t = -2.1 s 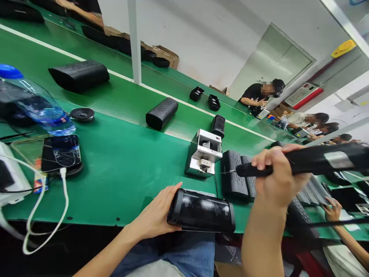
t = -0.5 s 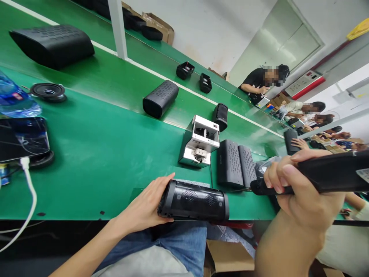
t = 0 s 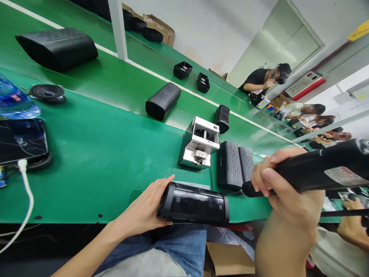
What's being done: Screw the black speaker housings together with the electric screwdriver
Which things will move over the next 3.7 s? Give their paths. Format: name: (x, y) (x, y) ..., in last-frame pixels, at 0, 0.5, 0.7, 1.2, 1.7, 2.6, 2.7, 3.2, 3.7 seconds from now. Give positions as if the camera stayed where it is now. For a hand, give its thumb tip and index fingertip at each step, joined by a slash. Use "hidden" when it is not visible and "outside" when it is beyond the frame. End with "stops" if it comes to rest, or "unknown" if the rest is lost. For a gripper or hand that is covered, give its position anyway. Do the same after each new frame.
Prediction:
black electric screwdriver: (308, 171) (320, 150) (316, 156) (265, 129) (318, 172) (301, 180) (298, 184) (297, 186) (335, 188)
left hand: (167, 217)/(175, 176) (167, 219)/(174, 176) (168, 220)/(174, 177) (168, 223)/(174, 176) (167, 218)/(175, 176) (164, 216)/(173, 178) (163, 217)/(173, 180) (164, 210)/(170, 178) (167, 218)/(172, 174)
right hand: (260, 169)/(275, 163) (290, 123)/(303, 130) (293, 133)/(324, 131) (233, 123)/(242, 125) (284, 155)/(303, 152) (267, 170)/(281, 171) (262, 173)/(277, 176) (266, 173)/(277, 179) (321, 169)/(347, 168)

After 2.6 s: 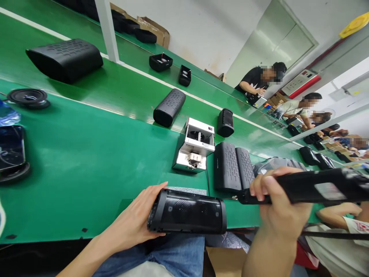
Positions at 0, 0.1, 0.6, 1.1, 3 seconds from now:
black electric screwdriver: (303, 187) (299, 191) (299, 193) (343, 200) hidden
left hand: (158, 225)/(167, 184) (158, 226)/(167, 186) (158, 218)/(165, 185) (161, 227)/(166, 180) (178, 232)/(177, 181)
right hand: (265, 175)/(281, 176) (260, 178)/(276, 181) (265, 178)/(276, 184) (326, 177)/(357, 176) unknown

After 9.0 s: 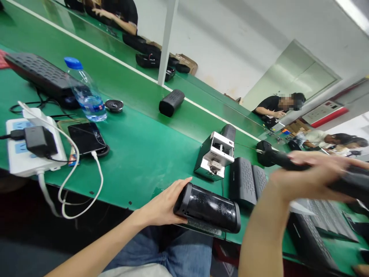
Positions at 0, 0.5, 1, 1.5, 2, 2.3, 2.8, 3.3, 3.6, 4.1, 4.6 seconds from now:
black electric screwdriver: (329, 174) (304, 159) (275, 151) (274, 150) (271, 176) (269, 194) (265, 230) (300, 238) (316, 169) (273, 152) (283, 150)
black speaker housing with glossy mesh panel: (208, 208) (208, 208) (207, 208) (208, 209) (209, 206) (207, 207) (194, 205) (203, 207) (208, 209) stops
left hand: (185, 221)/(192, 179) (183, 221)/(192, 179) (182, 221)/(192, 179) (184, 221)/(192, 178) (187, 223)/(192, 177) (187, 222)/(192, 177) (177, 208)/(186, 180) (179, 218)/(191, 181) (182, 221)/(192, 181) stops
right hand: (319, 151)/(338, 151) (276, 147)/(289, 150) (256, 141)/(263, 144) (255, 141)/(263, 145) unknown

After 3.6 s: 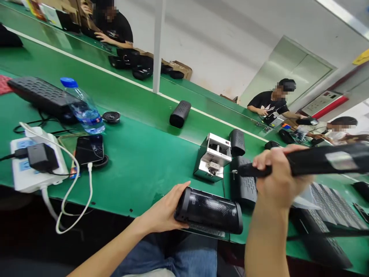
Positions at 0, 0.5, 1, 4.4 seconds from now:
black electric screwdriver: (303, 162) (264, 149) (273, 146) (297, 168)
right hand: (273, 150)/(288, 154) (245, 141)/(251, 144) (249, 138)/(254, 142) (272, 157)/(291, 160)

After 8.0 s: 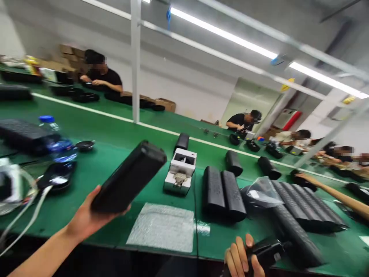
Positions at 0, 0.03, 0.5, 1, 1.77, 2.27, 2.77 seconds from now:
black electric screwdriver: (257, 256) (251, 256) (237, 248) (227, 242) (226, 242) (227, 240) (224, 239)
black speaker housing with glossy mesh panel: (129, 178) (131, 172) (147, 138) (154, 142) stops
left hand: (114, 189)/(132, 173) (114, 189)/(132, 173) (149, 141)/(144, 138) (157, 162)/(154, 159) (170, 206)/(169, 203) (178, 168)/(178, 171) (156, 215)/(157, 213)

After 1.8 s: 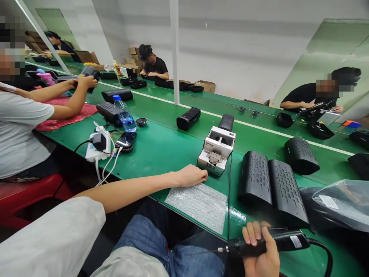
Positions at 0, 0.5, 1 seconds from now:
left hand: (203, 181)/(202, 178) (213, 146)/(212, 149) (189, 185)/(190, 184)

